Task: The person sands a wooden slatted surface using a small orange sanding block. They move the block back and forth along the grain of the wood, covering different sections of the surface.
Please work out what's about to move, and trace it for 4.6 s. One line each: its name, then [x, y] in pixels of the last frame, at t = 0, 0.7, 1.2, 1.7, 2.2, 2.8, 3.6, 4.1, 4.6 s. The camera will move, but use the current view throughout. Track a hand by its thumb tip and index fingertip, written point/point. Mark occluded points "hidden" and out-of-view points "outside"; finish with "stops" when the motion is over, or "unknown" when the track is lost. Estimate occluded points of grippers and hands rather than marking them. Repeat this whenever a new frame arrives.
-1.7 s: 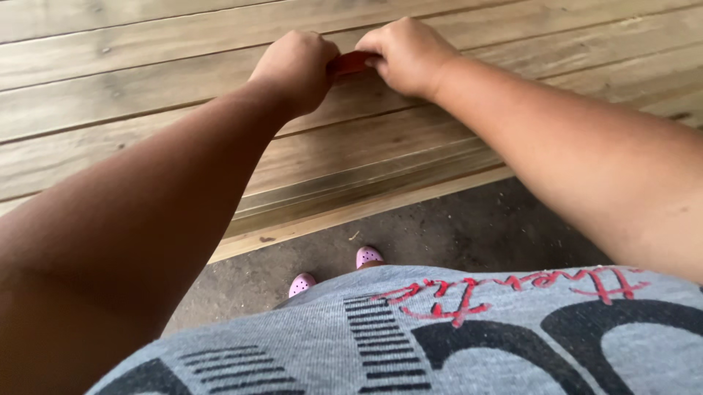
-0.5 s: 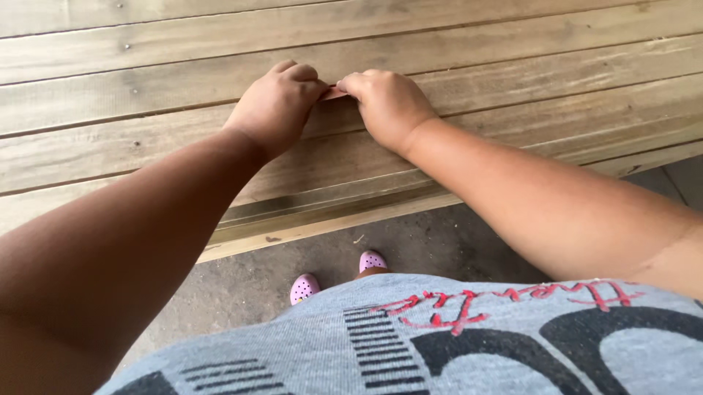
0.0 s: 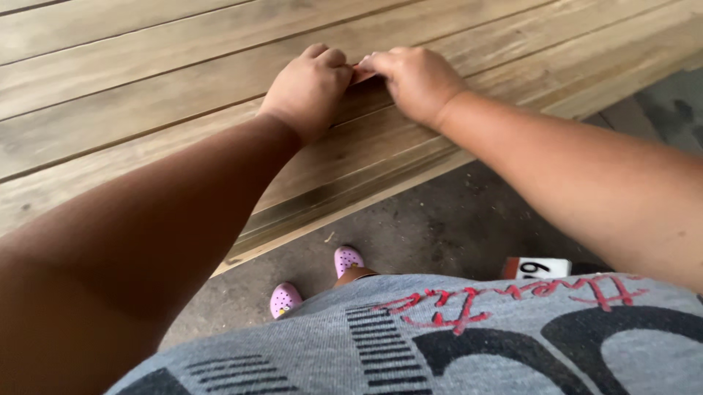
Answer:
small orange sanding block: [361, 75] [372, 63] [370, 67] [346, 79] [319, 98] [357, 78] [349, 85] [329, 94] [343, 81]
left hand: [332, 89]/[342, 83] [335, 82]/[346, 77] [328, 75]/[339, 73] [304, 90]/[314, 87] [283, 101]/[302, 98] [326, 94]/[333, 90] [311, 97]/[321, 90] [296, 101]/[307, 97] [306, 92]/[321, 80]
right hand: [390, 70]/[362, 65] [402, 65]/[378, 56] [395, 66]/[369, 45] [372, 77]/[351, 75] [344, 94]/[330, 84] [388, 75]/[364, 65] [371, 78]/[355, 73] [346, 89]/[328, 90] [364, 73]/[346, 70]

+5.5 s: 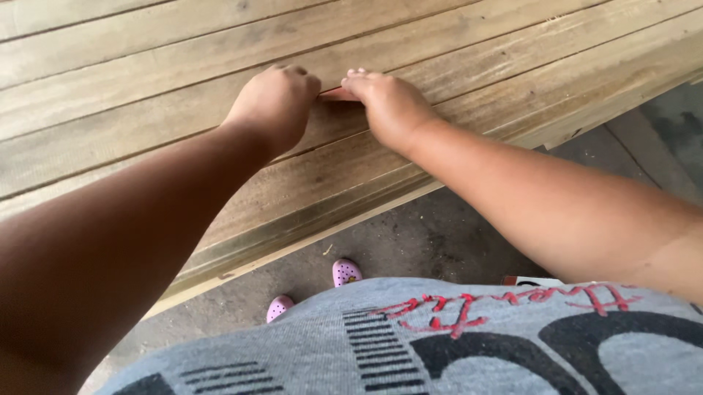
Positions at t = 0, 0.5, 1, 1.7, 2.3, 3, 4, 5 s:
small orange sanding block: [335, 95] [341, 106] [289, 30] [273, 117] [135, 131] [222, 125] [145, 89] [281, 61]
left hand: [296, 104]/[308, 100] [304, 113]/[318, 110] [269, 76]/[266, 56] [336, 102]/[311, 70] [160, 116]/[120, 95] [259, 115]/[236, 87] [165, 85]/[162, 54] [305, 62]/[305, 25]
right hand: [364, 91]/[348, 85] [382, 101]/[350, 89] [413, 49]/[427, 20] [384, 83]/[396, 46] [337, 61]/[346, 24] [326, 57]/[335, 26] [324, 33]/outside [318, 4]/outside

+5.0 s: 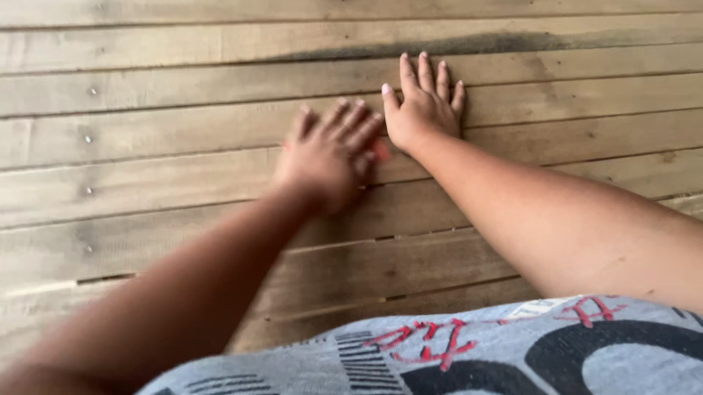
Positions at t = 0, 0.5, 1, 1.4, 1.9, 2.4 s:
small orange sanding block: [338, 148] [327, 132] [239, 101] [147, 103] [278, 131] [337, 130]
left hand: [367, 154]/[371, 110] [338, 133]/[333, 92] [268, 113]/[255, 75] [165, 103]/[153, 64] [300, 140]/[297, 96] [357, 131]/[358, 91]

